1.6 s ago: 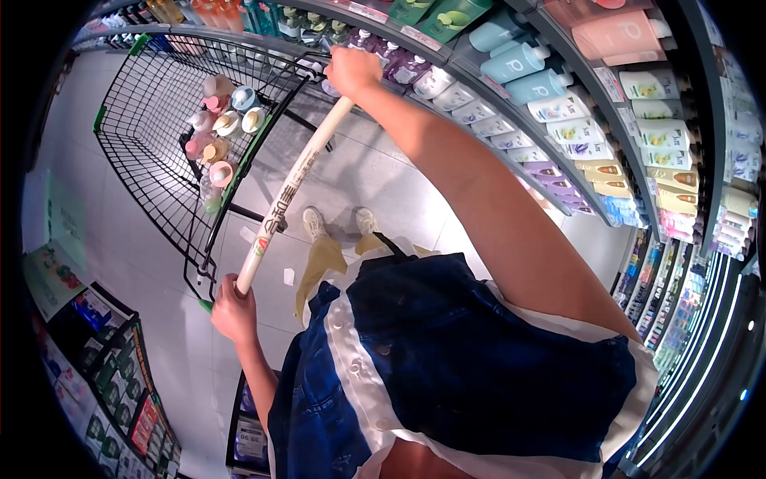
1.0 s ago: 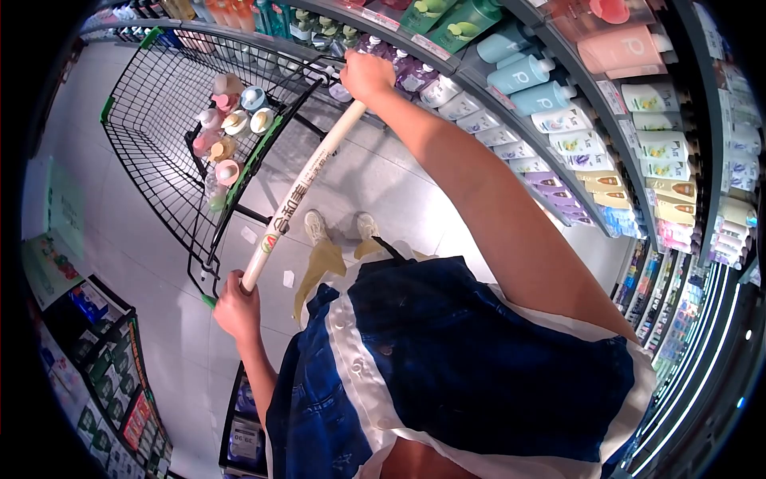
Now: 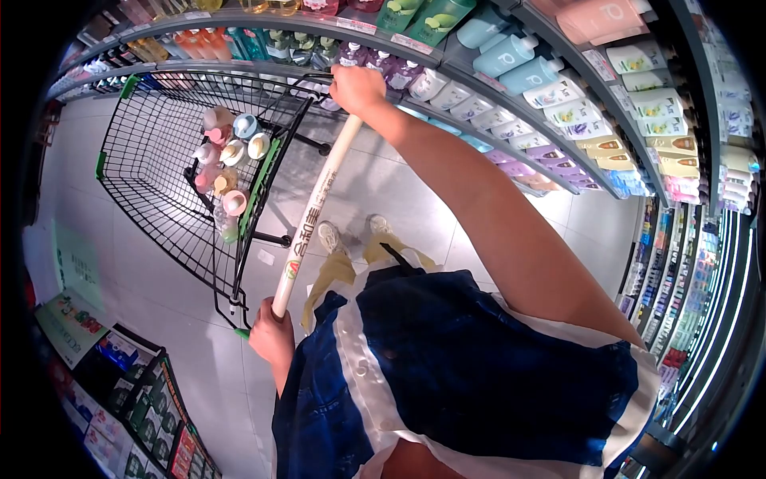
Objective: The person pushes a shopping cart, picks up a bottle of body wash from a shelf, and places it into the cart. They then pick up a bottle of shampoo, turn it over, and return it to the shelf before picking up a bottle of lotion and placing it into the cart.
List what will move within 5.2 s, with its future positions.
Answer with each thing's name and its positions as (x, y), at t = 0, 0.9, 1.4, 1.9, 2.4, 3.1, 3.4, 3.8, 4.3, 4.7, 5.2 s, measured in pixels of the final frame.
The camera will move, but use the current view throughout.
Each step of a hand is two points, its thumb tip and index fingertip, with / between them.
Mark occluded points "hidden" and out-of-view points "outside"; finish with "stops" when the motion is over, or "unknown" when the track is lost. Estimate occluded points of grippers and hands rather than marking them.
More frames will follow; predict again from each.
black wire shopping cart with green trim: (213, 174) (226, 177) (249, 180) (265, 195) (273, 204) (267, 205) (264, 203) (264, 198) (256, 186) (252, 181) (248, 179)
left hand: (278, 311)/(272, 303) (280, 317)/(276, 310) (299, 320)/(293, 314) (314, 332)/(308, 327) (321, 341)/(314, 338) (316, 343)/(311, 340) (313, 343)/(308, 340) (312, 340)/(306, 338) (307, 335)/(303, 332) (302, 334)/(297, 329) (299, 331)/(295, 328)
right hand: (337, 84)/(339, 82) (343, 90)/(347, 87) (358, 91)/(358, 89) (373, 106)/(369, 101) (377, 117)/(373, 113) (373, 119)/(369, 111) (369, 119)/(368, 113) (370, 118)/(367, 113) (362, 112)/(360, 105) (360, 108)/(357, 99) (356, 103)/(352, 96)

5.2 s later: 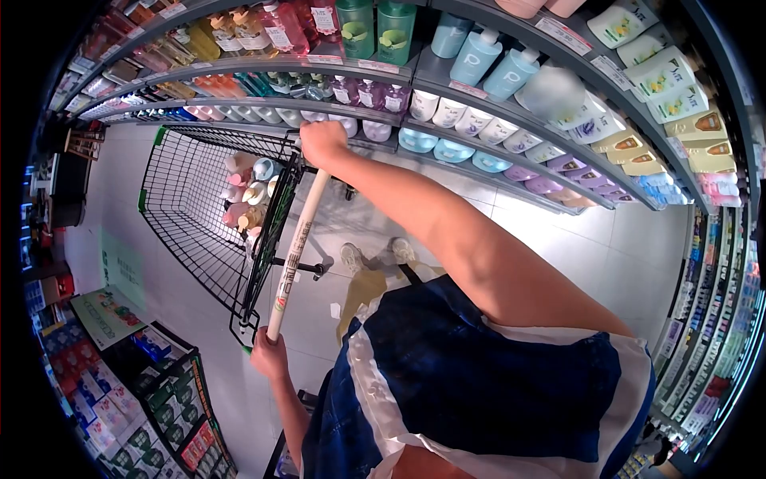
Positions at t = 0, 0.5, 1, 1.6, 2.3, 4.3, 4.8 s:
black wire shopping cart with green trim: (225, 210) (226, 208) (226, 204) (225, 197) (205, 202) hidden hidden
left hand: (273, 336)/(269, 332) (273, 335)/(269, 330) (273, 333)/(268, 328) (272, 327)/(268, 322) (260, 319)/(255, 315) unknown
right hand: (311, 139)/(309, 133) (312, 140)/(310, 133) (311, 137)/(309, 131) (310, 128)/(309, 125) (297, 125)/(302, 121) unknown

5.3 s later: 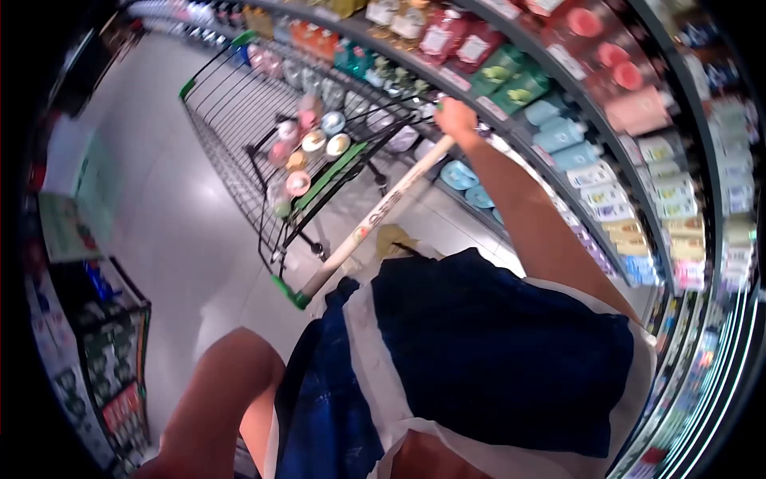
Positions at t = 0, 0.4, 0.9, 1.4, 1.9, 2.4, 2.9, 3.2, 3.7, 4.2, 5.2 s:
black wire shopping cart with green trim: hidden (306, 151) (305, 153) (300, 156) (298, 157) (296, 160) (301, 140) (295, 137) (288, 133) (288, 131) (297, 131)
opaque pink pump bottle: (297, 183) (297, 183) (297, 183) (295, 184) (298, 191) (285, 177) (345, 102) (527, 155) (654, 198) (671, 149) (653, 130)

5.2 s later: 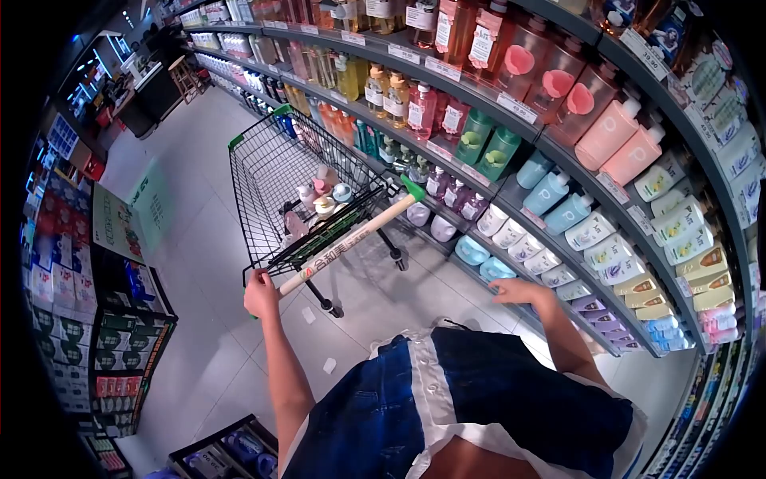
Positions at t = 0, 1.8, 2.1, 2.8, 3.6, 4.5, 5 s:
black wire shopping cart with green trim: (305, 198) (300, 213) (300, 213) (294, 206) (292, 204) (298, 201) (298, 201)
clear pink bottle with pink cap: (294, 225) (294, 225) (294, 228) (300, 230) (274, 198) (352, 254) (468, 303)

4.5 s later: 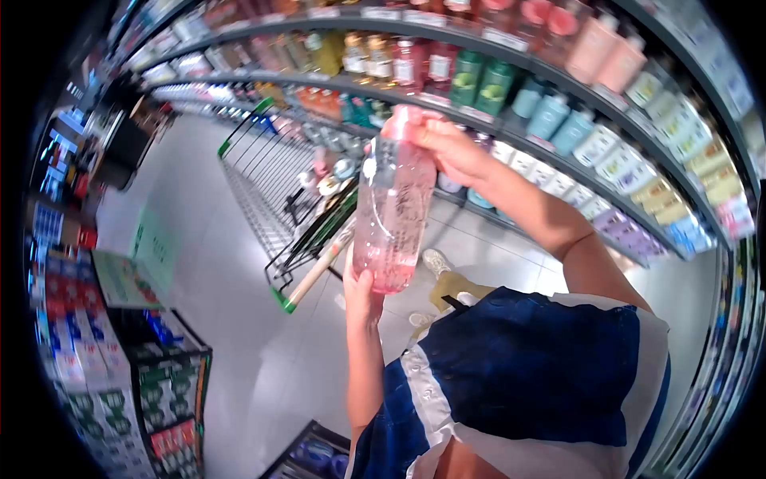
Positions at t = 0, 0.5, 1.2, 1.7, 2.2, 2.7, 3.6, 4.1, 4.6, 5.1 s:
black wire shopping cart with green trim: (299, 192) (299, 192) (299, 192) (299, 192) (299, 192) (310, 183) (307, 173) (295, 178) (284, 179) (263, 184)
clear pink bottle with pink cap: (394, 204) (562, 230) (621, 234) (541, 231) (489, 183) (487, 93) (426, 75) (391, 79) (361, 91) (310, 117)
left hand: (365, 270)/(365, 235) (508, 273)/(490, 243) (577, 268)/(565, 246) (499, 266)/(487, 242) (376, 245)/(368, 230) (294, 249)/(291, 241) (292, 243)/(290, 242) (282, 249)/(279, 247) (263, 256)/(261, 256) (224, 263)/(225, 262)
right hand: (406, 128)/(387, 135) (549, 188)/(539, 184) (606, 216)/(595, 202) (540, 208)/(531, 197) (518, 165)/(512, 154) (512, 89)/(510, 86) (435, 84)/(439, 72) (405, 86)/(406, 73) (380, 99)/(379, 83) (343, 115)/(344, 99)

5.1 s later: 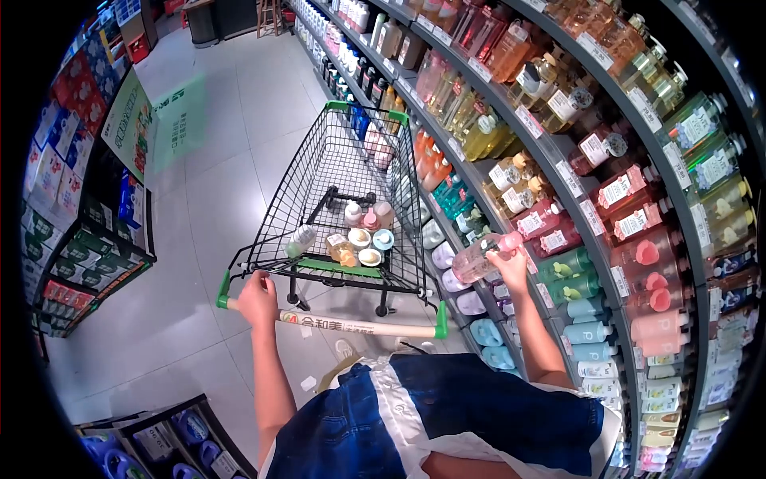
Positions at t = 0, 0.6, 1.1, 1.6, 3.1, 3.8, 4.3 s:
black wire shopping cart with green trim: (347, 216) (325, 202) (318, 199) (327, 177) (312, 129) (332, 109) (332, 109)
clear pink bottle with pink cap: (483, 257) (473, 249) (476, 211) (497, 182) (446, 150) (465, 151) (477, 189)
left hand: (265, 280)/(265, 277) (226, 244)/(226, 245) (224, 246)/(223, 245) (242, 226)/(242, 227) (225, 156)/(225, 156) (284, 107)/(285, 105) (474, 39)/(469, 23)
right hand: (487, 254)/(498, 239) (480, 245)/(497, 228) (480, 208)/(492, 193) (499, 181)/(507, 166) (446, 150)/(460, 141) (466, 151)/(478, 147) (477, 189)/(491, 186)

